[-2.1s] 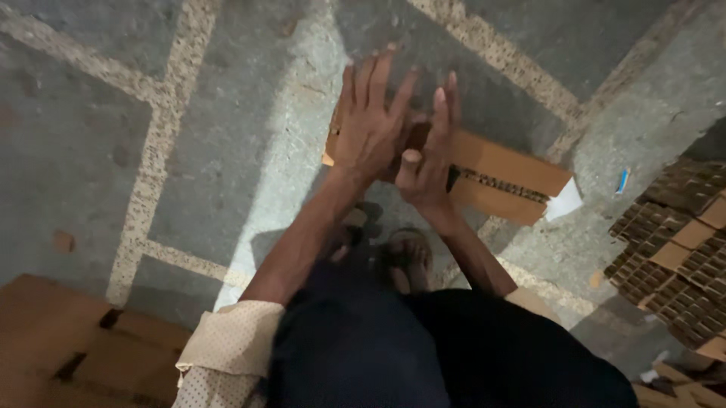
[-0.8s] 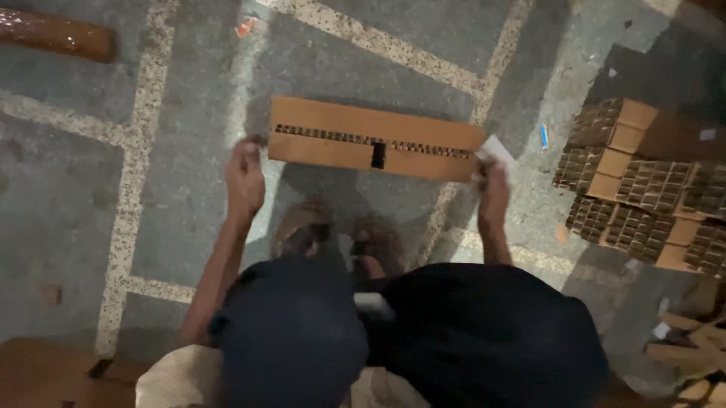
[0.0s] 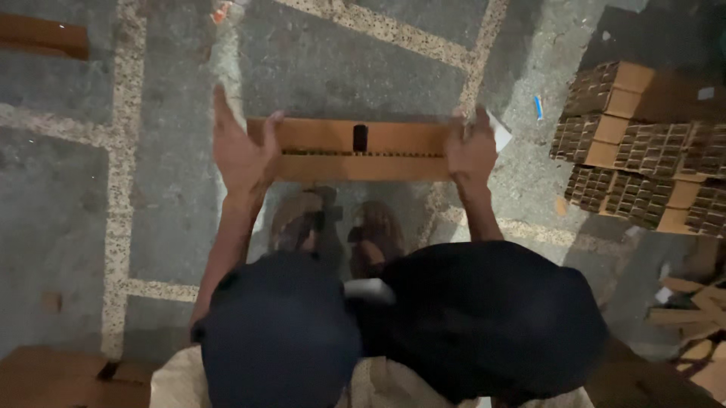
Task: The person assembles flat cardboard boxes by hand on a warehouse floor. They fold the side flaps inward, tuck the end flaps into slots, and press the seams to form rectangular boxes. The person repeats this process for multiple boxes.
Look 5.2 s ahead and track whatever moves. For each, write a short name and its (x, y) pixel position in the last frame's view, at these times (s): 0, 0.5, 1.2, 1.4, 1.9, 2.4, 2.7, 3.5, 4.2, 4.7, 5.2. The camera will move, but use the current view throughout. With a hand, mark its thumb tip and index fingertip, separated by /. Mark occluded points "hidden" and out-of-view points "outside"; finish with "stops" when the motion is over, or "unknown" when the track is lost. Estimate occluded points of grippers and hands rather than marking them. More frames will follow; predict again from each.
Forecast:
left hand: (280, 110)/(218, 79) (347, 102)/(347, 63) (372, 141)/(363, 107) (370, 147)/(364, 116) (366, 135)/(368, 109) (362, 137)/(368, 114) (358, 141)/(367, 112) (361, 140)/(369, 110) (368, 143)/(370, 109) (373, 146)/(373, 117) (366, 152)/(361, 117)
right hand: (456, 113)/(481, 104) (369, 89)/(376, 64) (411, 77)/(421, 55) (400, 93)/(414, 67) (406, 91)/(423, 64) (417, 101)/(429, 74) (436, 99)/(444, 70) (465, 91)/(457, 74) (403, 98)/(416, 67) (404, 100)/(408, 80) (375, 96)/(377, 77)

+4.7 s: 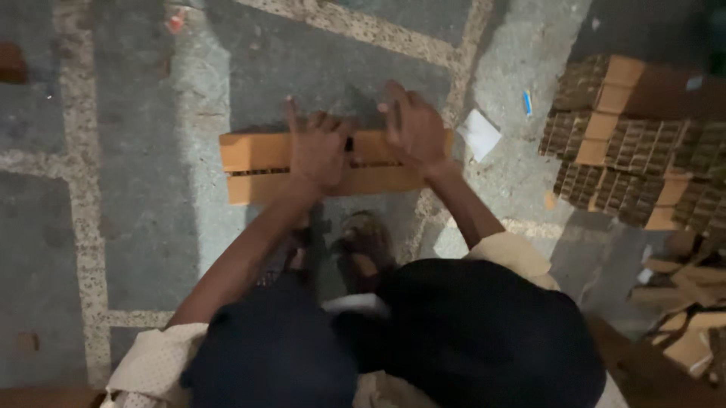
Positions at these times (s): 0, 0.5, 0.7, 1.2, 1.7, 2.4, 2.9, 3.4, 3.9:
left hand: (355, 157)/(353, 125) (348, 163)/(339, 125) (353, 157)/(345, 112) (221, 160)/(220, 134) (231, 160)/(226, 126) (234, 166)/(242, 131) (243, 162)/(245, 126) (250, 155)/(248, 118) (244, 156)/(248, 120)
right hand: (385, 106)/(388, 82) (353, 106)/(354, 83) (345, 103)/(347, 83) (340, 112)/(336, 91) (342, 166)/(322, 121) (337, 168)/(307, 122) (329, 168)/(302, 125) (301, 160)/(280, 116) (280, 161)/(272, 116)

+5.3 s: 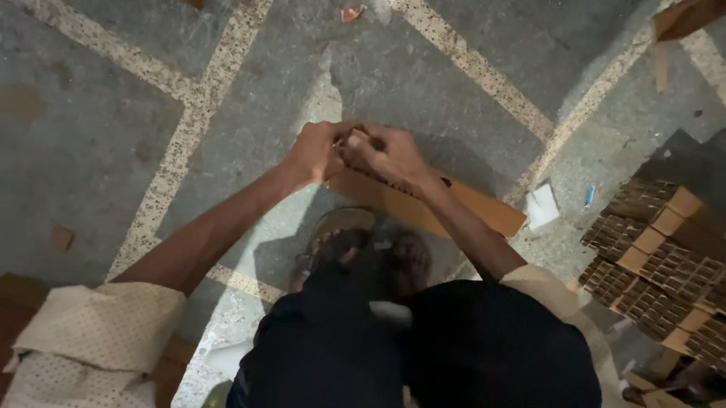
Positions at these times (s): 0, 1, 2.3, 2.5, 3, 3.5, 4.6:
left hand: (344, 155)/(359, 130) (345, 151)/(358, 121) (337, 148)/(349, 118) (335, 156)/(350, 126) (338, 149)/(353, 120) (335, 145)/(348, 116) (347, 148)/(360, 120)
right hand: (356, 142)/(353, 126) (382, 160)/(382, 141) (417, 196)/(421, 157) (416, 200)/(417, 165) (438, 189)/(425, 162) (412, 188)/(417, 152) (399, 178)/(405, 146)

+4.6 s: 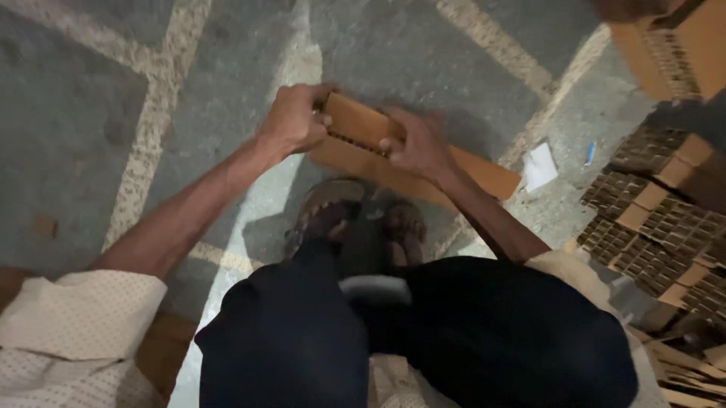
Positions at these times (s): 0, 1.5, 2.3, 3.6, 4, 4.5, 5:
left hand: (327, 117)/(337, 87) (335, 119)/(345, 82) (323, 111)/(333, 80) (321, 119)/(331, 87) (300, 98)/(297, 79) (314, 102)/(309, 97) (401, 122)/(410, 92)
right hand: (385, 146)/(388, 112) (349, 127)/(345, 93) (383, 138)/(390, 109) (418, 165)/(411, 125) (529, 155)/(526, 153) (508, 188)/(512, 163) (419, 118)/(434, 91)

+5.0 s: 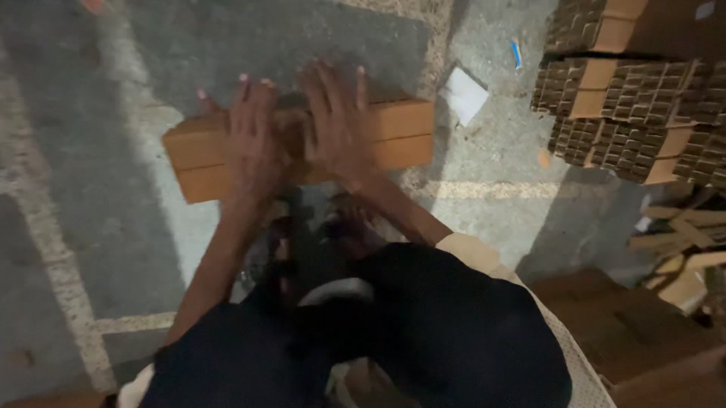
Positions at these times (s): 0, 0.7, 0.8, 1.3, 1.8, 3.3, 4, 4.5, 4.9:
long brown bundle of folded cardboard: (304, 145) (301, 159) (304, 161) (299, 152) (313, 168) (299, 143) (289, 156) (294, 160) (294, 162)
left hand: (282, 125)/(271, 90) (205, 131)/(183, 95) (219, 127)/(190, 95) (189, 116)/(157, 85) (168, 143)/(140, 112) (288, 176)/(252, 121) (266, 162)/(247, 129) (355, 201)/(342, 125) (355, 196)/(357, 121)
right hand: (302, 112)/(304, 72) (350, 104)/(361, 64) (353, 104)/(362, 65) (378, 93)/(390, 63) (420, 101)/(426, 72) (347, 152)/(346, 108) (376, 153)/(374, 110) (354, 184)/(376, 116) (350, 179)/(375, 116)

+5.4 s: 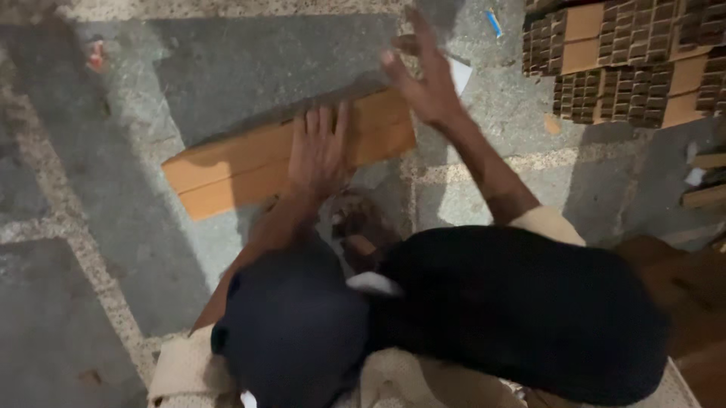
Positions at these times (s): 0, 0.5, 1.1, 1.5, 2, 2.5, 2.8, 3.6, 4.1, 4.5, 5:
long brown bundle of folded cardboard: (294, 152) (294, 140) (289, 141) (301, 149) (295, 145) (298, 144) (294, 141) (295, 107) (292, 94) stops
left hand: (352, 166)/(340, 99) (352, 161)/(342, 96) (352, 149)/(343, 90) (352, 162)/(342, 100) (350, 143)/(349, 99) (359, 152)/(353, 94) (358, 144)/(353, 92) (350, 126)/(359, 63) (361, 120)/(322, 50) (356, 96)/(329, 47) (360, 120)/(319, 49)
right hand: (387, 64)/(414, 9) (369, 52)/(391, 14) (415, 70)/(428, 32) (395, 66)/(425, 34) (385, 56)/(403, 9) (368, 73)/(374, 27) (364, 65)/(377, 20) (372, 29)/(375, 11) (361, 28)/(373, 31) (355, 20)/outside (386, 13)/outside

